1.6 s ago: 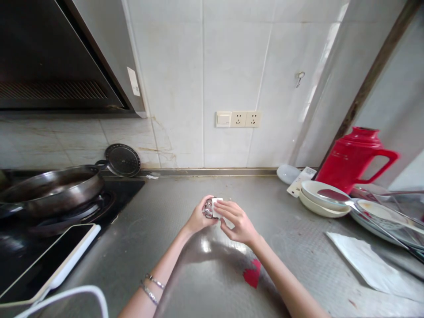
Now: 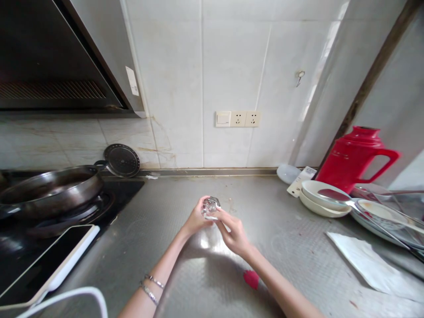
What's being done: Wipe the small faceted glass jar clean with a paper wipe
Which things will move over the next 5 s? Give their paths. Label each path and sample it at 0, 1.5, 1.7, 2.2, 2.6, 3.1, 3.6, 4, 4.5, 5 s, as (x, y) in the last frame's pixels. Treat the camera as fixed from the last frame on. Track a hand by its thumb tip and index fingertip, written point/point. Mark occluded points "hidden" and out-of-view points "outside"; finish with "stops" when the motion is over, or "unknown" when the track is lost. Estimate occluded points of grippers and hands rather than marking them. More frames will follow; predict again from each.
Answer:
small white paper wipe: (211, 216) (210, 211) (216, 206) (214, 207) (216, 206) (225, 200) (225, 201) (218, 205) (217, 205) (221, 202)
left hand: (218, 223)/(211, 198) (219, 222)/(211, 198) (218, 221)/(211, 199) (219, 224)/(213, 200) (220, 224)/(214, 201) (220, 222)/(214, 200) (220, 222)/(214, 200) (223, 221)/(216, 202) (223, 217)/(217, 203) (221, 214)/(218, 204)
right hand: (219, 220)/(209, 214) (222, 219)/(208, 212) (225, 215)/(214, 206) (224, 215)/(212, 207) (224, 213)/(213, 206) (229, 207)/(221, 203) (227, 203)/(222, 204) (225, 212)/(216, 204) (224, 213)/(215, 204) (226, 210)/(218, 202)

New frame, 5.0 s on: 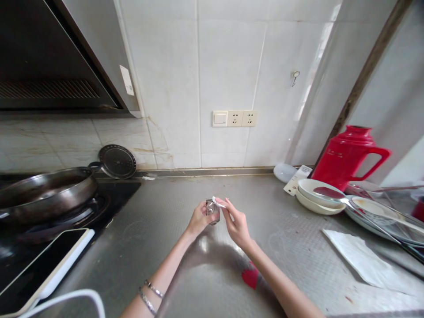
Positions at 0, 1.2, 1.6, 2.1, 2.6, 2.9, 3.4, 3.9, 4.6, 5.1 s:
small white paper wipe: (218, 202) (220, 198) (219, 201) (210, 211) (222, 201) (207, 213) (221, 201) (215, 206) (213, 208) (222, 199)
left hand: (219, 214)/(215, 204) (218, 224)/(209, 196) (219, 221)/(209, 204) (219, 224)/(213, 206) (218, 224)/(213, 206) (219, 225)/(216, 208) (220, 224)/(214, 205) (222, 227)/(217, 206) (221, 221)/(214, 206) (219, 219)/(213, 208)
right hand: (223, 210)/(215, 202) (214, 213)/(214, 198) (219, 206)/(215, 208) (217, 217)/(208, 209) (224, 204)/(217, 203) (213, 219)/(203, 213) (225, 201)/(218, 207) (219, 211)/(210, 205) (218, 215)/(209, 207) (224, 206)/(217, 203)

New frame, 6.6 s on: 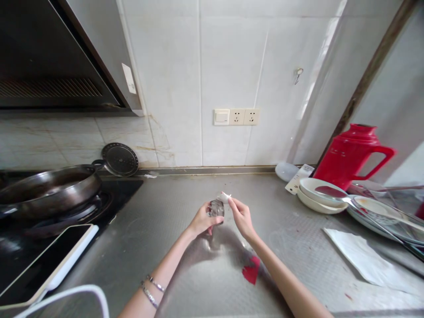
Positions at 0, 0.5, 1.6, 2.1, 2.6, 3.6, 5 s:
small white paper wipe: (225, 197) (221, 201) (218, 196) (221, 194) (220, 196) (216, 205) (223, 199)
left hand: (223, 218)/(218, 207) (222, 217)/(219, 207) (218, 207)/(218, 206) (221, 228)/(211, 193) (223, 224)/(213, 196) (223, 223)/(215, 199) (222, 225)/(215, 200)
right hand: (228, 200)/(221, 195) (225, 207)/(217, 199) (214, 221)/(215, 194) (215, 219)/(216, 196) (214, 214)/(214, 199) (223, 213)/(213, 205) (227, 205)/(219, 201)

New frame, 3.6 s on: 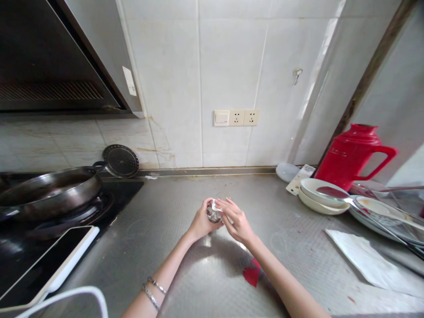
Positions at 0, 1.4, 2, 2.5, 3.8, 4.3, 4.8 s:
small white paper wipe: (216, 206) (223, 200) (225, 200) (215, 205) (227, 199) (218, 201) (221, 199)
left hand: (223, 224)/(215, 201) (222, 226)/(215, 201) (224, 228)/(216, 202) (223, 219)/(214, 200) (225, 231)/(218, 204) (219, 213)/(216, 204) (220, 230)/(209, 195)
right hand: (223, 214)/(212, 206) (226, 206)/(219, 202) (228, 200)/(221, 203) (222, 215)/(213, 205) (230, 201)/(223, 202) (216, 220)/(215, 199) (215, 216)/(216, 197)

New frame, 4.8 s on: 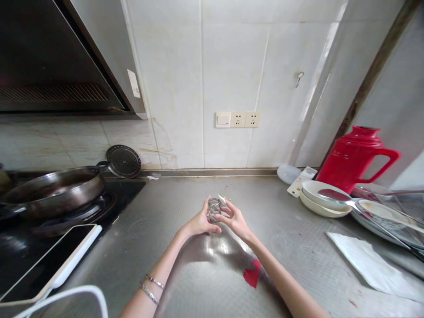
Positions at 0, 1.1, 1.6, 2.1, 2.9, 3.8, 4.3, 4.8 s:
small white paper wipe: (222, 200) (221, 199) (214, 205) (223, 201) (215, 204) (221, 202) (211, 212) (221, 203)
left hand: (221, 230)/(210, 195) (221, 224)/(213, 201) (222, 225)/(218, 202) (225, 229)/(217, 201) unknown
right hand: (216, 216)/(218, 198) (226, 205)/(220, 201) (220, 215)/(212, 206) (228, 202)/(221, 200) (221, 213)/(213, 206) (225, 209)/(218, 202) (217, 227)/(206, 219) (225, 208)/(218, 202)

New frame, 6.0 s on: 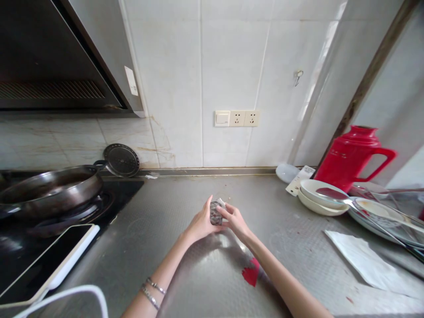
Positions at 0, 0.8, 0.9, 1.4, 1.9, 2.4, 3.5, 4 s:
small white paper wipe: (221, 202) (215, 207) (211, 210) (224, 200) (215, 206) (221, 203) (209, 208) (223, 200)
left hand: (223, 230)/(212, 196) (219, 222)/(211, 198) (220, 221)/(212, 198) (219, 225)/(215, 199) (221, 222)/(216, 200) (220, 222)/(215, 198) (220, 222)/(215, 200) (223, 222)/(217, 200)
right hand: (218, 207)/(214, 205) (221, 215)/(212, 204) (219, 217)/(210, 205) (227, 203)/(218, 203) (220, 214)/(211, 205) (224, 212)/(216, 202) (217, 219)/(206, 211) (228, 210)/(220, 201)

